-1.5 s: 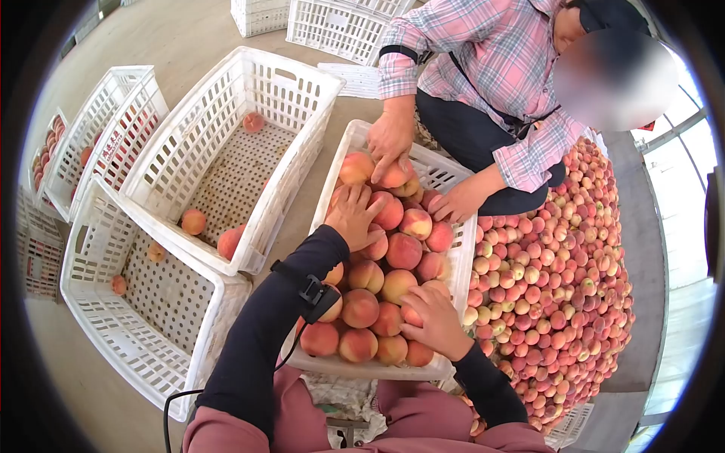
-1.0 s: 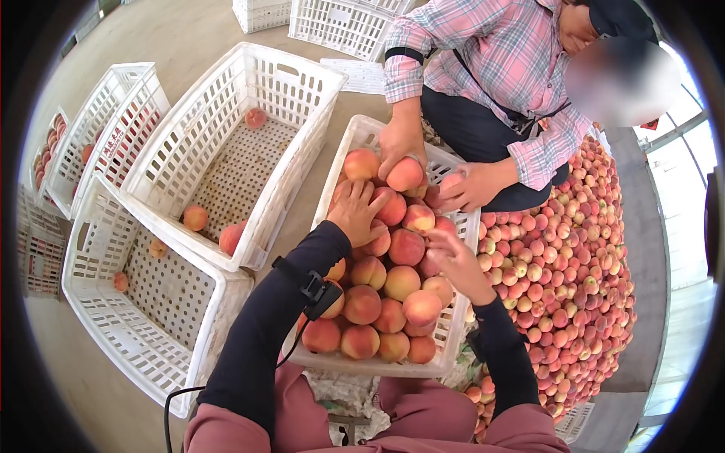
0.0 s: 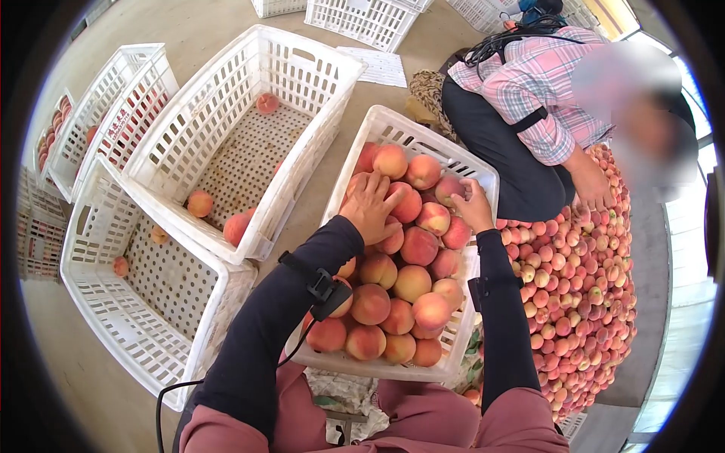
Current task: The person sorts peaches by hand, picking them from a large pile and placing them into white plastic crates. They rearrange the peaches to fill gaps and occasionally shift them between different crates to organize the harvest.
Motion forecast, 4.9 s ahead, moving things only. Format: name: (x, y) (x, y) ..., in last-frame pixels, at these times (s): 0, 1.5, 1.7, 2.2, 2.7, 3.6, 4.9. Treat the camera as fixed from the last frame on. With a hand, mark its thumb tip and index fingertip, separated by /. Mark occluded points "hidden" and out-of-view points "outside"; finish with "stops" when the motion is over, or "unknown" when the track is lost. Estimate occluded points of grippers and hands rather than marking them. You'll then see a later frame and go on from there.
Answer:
dark red peach: (450, 190) (434, 180) (438, 184) (447, 190) (442, 188) (486, 212) hidden
left hand: (395, 227)/(402, 190) (389, 225)/(403, 186) (395, 214)/(405, 178) (411, 205)/(421, 174) (431, 209)/(434, 172) (442, 211)/(449, 176) (411, 239)/(424, 204)
right hand: (451, 196)/(462, 181) (438, 150)/(426, 149) (437, 148)/(426, 146) (458, 178)/(455, 177) (451, 190)/(451, 180) (477, 224)/(491, 195) (459, 402)/(472, 399)

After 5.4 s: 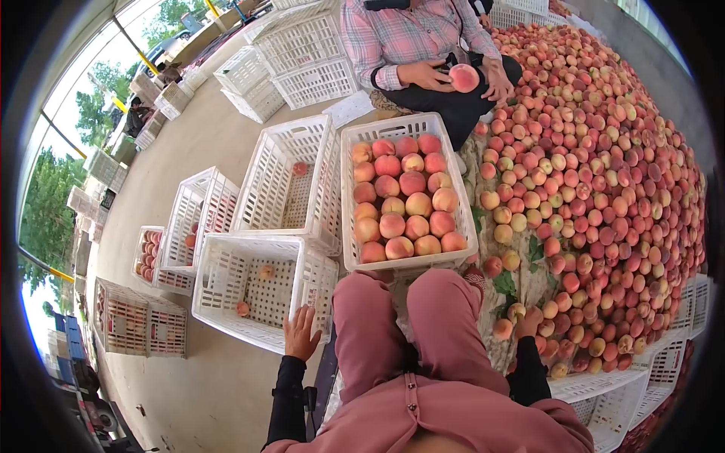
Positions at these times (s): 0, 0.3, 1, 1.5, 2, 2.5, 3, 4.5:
left hand: (318, 333)/(311, 309) (307, 317)/(291, 296) (306, 321)/(291, 304) (366, 213)/(367, 205) (383, 210)/(383, 201) (377, 208)/(378, 198) (383, 214)/(378, 198) (380, 210)/(368, 192)
right hand: (517, 312)/(530, 308) (526, 286)/(534, 277) (385, 233)/(381, 214) (401, 205)/(401, 194) (398, 212)/(397, 195) (387, 210)/(397, 192) (385, 210)/(396, 199) (391, 230)/(395, 208)

